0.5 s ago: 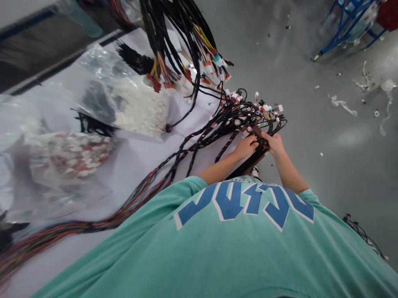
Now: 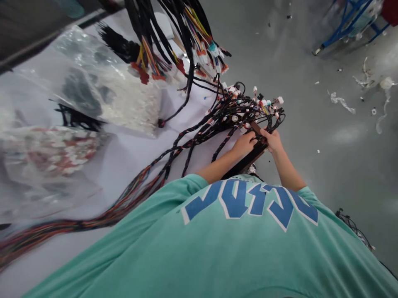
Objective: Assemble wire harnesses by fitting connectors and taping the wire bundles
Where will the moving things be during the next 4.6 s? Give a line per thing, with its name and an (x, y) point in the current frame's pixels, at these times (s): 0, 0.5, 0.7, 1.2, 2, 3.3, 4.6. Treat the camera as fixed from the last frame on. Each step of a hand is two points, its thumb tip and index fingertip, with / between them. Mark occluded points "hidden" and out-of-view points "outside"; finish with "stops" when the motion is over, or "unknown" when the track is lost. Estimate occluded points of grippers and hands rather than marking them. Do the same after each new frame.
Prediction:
multicolored wire harness bunch with white connectors: (261, 141) (259, 141) (260, 141) (260, 140) (257, 140) (252, 136) (256, 143)
right hand: (258, 129)/(262, 131) (259, 131)/(262, 129) (258, 131)/(262, 133) (259, 133)/(262, 130) (258, 139)/(260, 131) (249, 118)/(255, 130) (268, 151)/(261, 147)

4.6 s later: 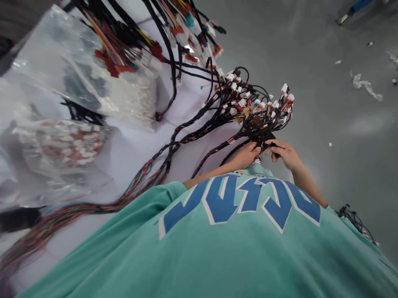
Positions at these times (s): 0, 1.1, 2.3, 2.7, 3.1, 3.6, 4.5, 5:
multicolored wire harness bunch with white connectors: (258, 139) (258, 140) (257, 134) (260, 134) (255, 130) stops
right hand: (271, 149)/(264, 143) (261, 150)/(257, 144) (256, 158)/(260, 164) (259, 132)/(261, 140) (258, 121)/(260, 127) (258, 124)/(263, 129) (265, 119)/(268, 123) (262, 128)/(266, 125)

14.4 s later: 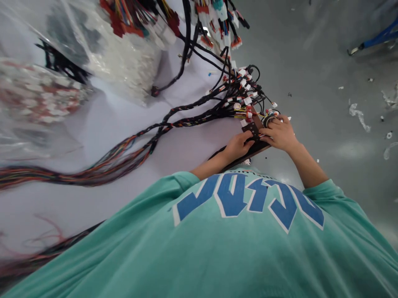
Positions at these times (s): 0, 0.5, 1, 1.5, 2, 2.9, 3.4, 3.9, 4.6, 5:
multicolored wire harness bunch with white connectors: (254, 139) (256, 139) (254, 134) (253, 138) (253, 137) (252, 137) (246, 142) (202, 166) (174, 184) (159, 197)
small black tape roll: hidden hidden hidden hidden hidden hidden hidden hidden (211, 120) (186, 87)
left hand: (252, 142)/(254, 141) (252, 141)/(252, 142) (251, 137)/(254, 134) (251, 140)/(252, 139) (254, 140)/(250, 139) (252, 139)/(251, 138) (247, 153)/(240, 138) (200, 168)/(197, 156) (169, 189)/(171, 185) (135, 206)/(144, 200)
right hand: (260, 137)/(258, 133) (259, 134)/(257, 133) (259, 132)/(258, 130) (259, 132)/(257, 132) (259, 135)/(260, 134) (261, 136)/(261, 135) (265, 131)/(264, 126) (258, 124)/(253, 115) (207, 126)/(203, 114) (183, 95)/(175, 82)

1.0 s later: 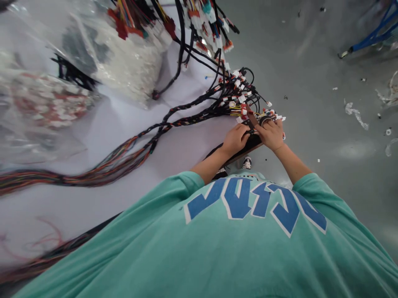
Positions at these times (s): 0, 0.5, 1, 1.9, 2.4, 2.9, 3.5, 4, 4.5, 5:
multicolored wire harness bunch with white connectors: (251, 133) (251, 137) (250, 137) (250, 137) (244, 142) (201, 166) (174, 187) (160, 200) (136, 206) (163, 194)
small black tape roll: hidden hidden hidden hidden hidden hidden (209, 121) (185, 91) (181, 92) (185, 101)
left hand: (248, 135)/(251, 132) (248, 138)/(248, 137) (250, 138)/(247, 137) (249, 137)/(248, 137) (245, 151)/(238, 138) (199, 168)/(196, 157) (169, 190)/(171, 187) (135, 209)/(144, 203) (43, 245)/(65, 235) (104, 174)/(111, 166)
right hand: (255, 130)/(254, 128) (255, 130)/(254, 131) (255, 132)/(257, 132) (258, 134)/(258, 133) (262, 129)/(260, 124) (253, 121)/(248, 113) (205, 126)/(201, 115) (182, 98)/(174, 87) (187, 117)/(182, 104) (222, 120)/(221, 109)

